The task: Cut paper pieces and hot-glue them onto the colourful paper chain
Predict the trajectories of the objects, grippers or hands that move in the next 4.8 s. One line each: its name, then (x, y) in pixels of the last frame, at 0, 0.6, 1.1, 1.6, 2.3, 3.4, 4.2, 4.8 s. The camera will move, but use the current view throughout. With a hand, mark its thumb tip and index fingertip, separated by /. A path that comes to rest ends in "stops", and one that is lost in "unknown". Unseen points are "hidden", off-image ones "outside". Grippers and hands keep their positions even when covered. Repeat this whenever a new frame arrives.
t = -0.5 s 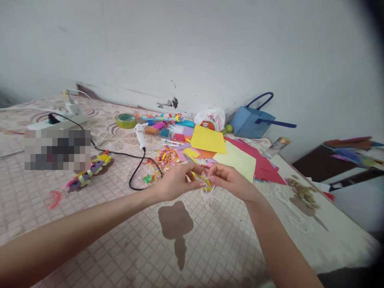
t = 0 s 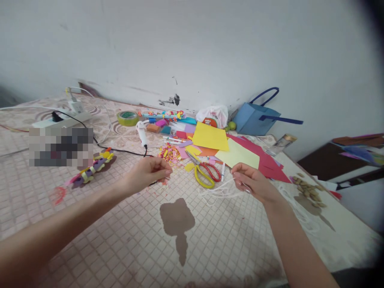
red and yellow scissors: (202, 169) (202, 169) (202, 169) (202, 169) (200, 171) (185, 210) (185, 205) (202, 192)
long white string: (217, 190) (210, 198) (228, 190) (211, 199) (211, 201) (220, 197) (222, 196) (235, 192)
left hand: (173, 173)/(169, 174) (148, 182)/(145, 186) (140, 179)/(141, 174) (179, 189)/(176, 194) (160, 162)/(162, 169) (161, 164)/(163, 166) (169, 177)/(165, 179) (163, 167)/(160, 170)
right hand: (233, 173)/(233, 174) (208, 186)/(204, 180) (188, 190)/(189, 196) (198, 187)/(199, 195) (200, 172)/(209, 171) (200, 207)/(180, 227) (198, 197)/(181, 223) (198, 197)/(201, 186)

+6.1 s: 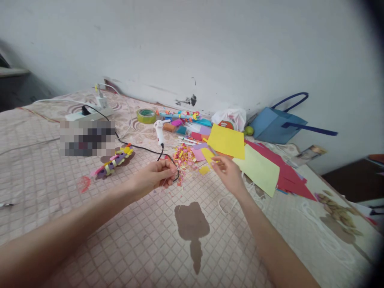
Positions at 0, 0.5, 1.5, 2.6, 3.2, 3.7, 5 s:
small green paper piece: hidden hidden (166, 176) (166, 176) (169, 172) (177, 167) (178, 169)
short white string piece: (173, 174) (182, 174) (184, 194) (179, 181) (160, 162) (156, 174) (173, 179)
left hand: (180, 171)/(175, 173) (180, 183)/(176, 184) (167, 180)/(163, 180) (157, 159)/(156, 162) (156, 159)/(158, 159) (164, 167)/(166, 166) (176, 179)/(174, 179)
right hand: (213, 165)/(212, 161) (190, 171)/(192, 175) (182, 186)/(184, 192) (174, 173)/(174, 176) (171, 170)/(174, 172) (181, 167)/(185, 170) (180, 171)/(183, 170)

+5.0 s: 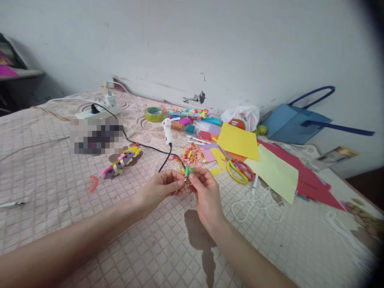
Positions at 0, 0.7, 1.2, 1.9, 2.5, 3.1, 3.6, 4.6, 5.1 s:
small green paper piece: (188, 171) (187, 173) (185, 175) (186, 187) (187, 186) (186, 186) (184, 189) (161, 171) (147, 164)
left hand: (187, 182)/(184, 182) (186, 179)/(183, 177) (183, 177)/(181, 179) (186, 180)/(184, 182) (185, 184)/(181, 187) (185, 184)/(180, 188) (185, 185)/(181, 189) (159, 170)/(155, 175) (143, 161)/(140, 169)
right hand: (190, 174)/(194, 172) (188, 177)/(194, 177) (184, 179)/(187, 176) (186, 180)/(187, 183) (186, 178)/(186, 183) (185, 178)/(186, 185) (183, 182)/(186, 186) (178, 156)/(180, 158) (163, 131)/(166, 135)

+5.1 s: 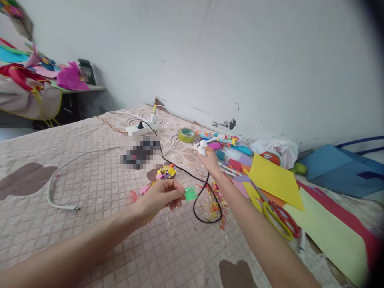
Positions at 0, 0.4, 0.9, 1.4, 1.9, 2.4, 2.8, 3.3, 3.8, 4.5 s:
white hot glue gun: (202, 147) (238, 188) (226, 208) (224, 207) (224, 207) (227, 204) (212, 157) (205, 158) (205, 163) (210, 167)
small green paper piece: (190, 194) (189, 189) (190, 193) (190, 194) (190, 194) (190, 191) (190, 195) (193, 203) (196, 205) (226, 221)
left hand: (187, 190)/(182, 196) (185, 186)/(181, 191) (188, 190)/(184, 194) (188, 191)/(185, 194) (189, 191)/(185, 195) (187, 189)/(184, 193) (188, 193)/(183, 197) (191, 199)/(186, 204) (194, 203)/(189, 207) (225, 217)/(219, 219)
right hand: (198, 155)/(200, 159) (232, 203)/(238, 220) (222, 227)/(229, 241) (220, 226)/(221, 232) (220, 227)/(220, 234) (222, 221)/(221, 226) (208, 167)/(210, 173) (205, 169)/(205, 165) (207, 166)/(210, 168) (228, 222)/(227, 213)

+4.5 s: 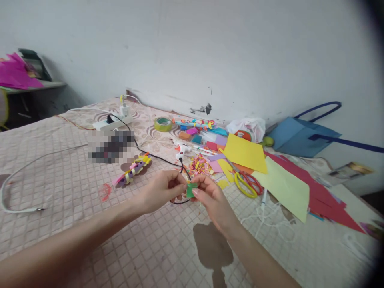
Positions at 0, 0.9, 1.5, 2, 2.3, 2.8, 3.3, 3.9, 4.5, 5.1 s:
left hand: (190, 188)/(186, 191) (184, 195)/(188, 199) (184, 191)/(189, 194) (183, 193)/(186, 196) (187, 192)/(186, 195) (187, 193)/(185, 196) (187, 194)/(184, 197) (182, 195)/(185, 198) (185, 194)/(186, 196) (186, 195)/(185, 197)
right hand: (192, 191)/(193, 185) (192, 189)/(192, 189) (190, 192)/(191, 190) (190, 192)/(190, 190) (195, 189)/(192, 187) (196, 194)/(189, 192) (194, 195)/(188, 196) (191, 192)/(188, 191) stops

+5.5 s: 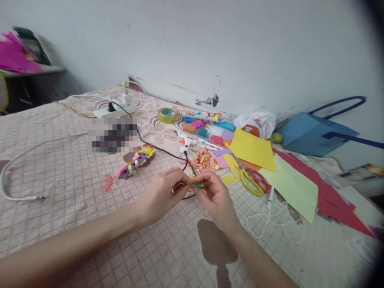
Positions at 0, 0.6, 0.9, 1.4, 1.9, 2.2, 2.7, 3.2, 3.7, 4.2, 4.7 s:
white hot glue gun: (185, 142) (185, 142) (185, 142) (185, 142) (185, 142) (185, 142) (185, 142) (185, 142) (185, 142) (184, 140) (193, 132)
small green paper piece: (198, 186) (198, 188) (196, 189) (196, 189) (194, 184) (192, 186) (193, 189) (190, 192) (192, 188) (167, 157) (156, 154)
short white string piece: hidden hidden (182, 192) (178, 196) (177, 196) (166, 203) hidden hidden hidden hidden hidden
left hand: (186, 185)/(189, 189) (193, 183)/(190, 189) (192, 183)/(188, 190) (191, 187)/(188, 194) (191, 185)/(187, 190) (192, 186)/(187, 191) (193, 183)/(185, 189) (195, 186)/(187, 192) (193, 188)/(187, 193) (164, 156)/(160, 164) (153, 154)/(149, 161)
right hand: (195, 188)/(196, 183) (200, 189)/(197, 188) (199, 190)/(196, 189) (198, 191)/(194, 190) (196, 191)/(190, 194) (195, 193)/(189, 196) (204, 185)/(202, 177) (193, 189)/(194, 182) (194, 184)/(193, 181) (185, 139)/(190, 150) (190, 138)/(193, 145)

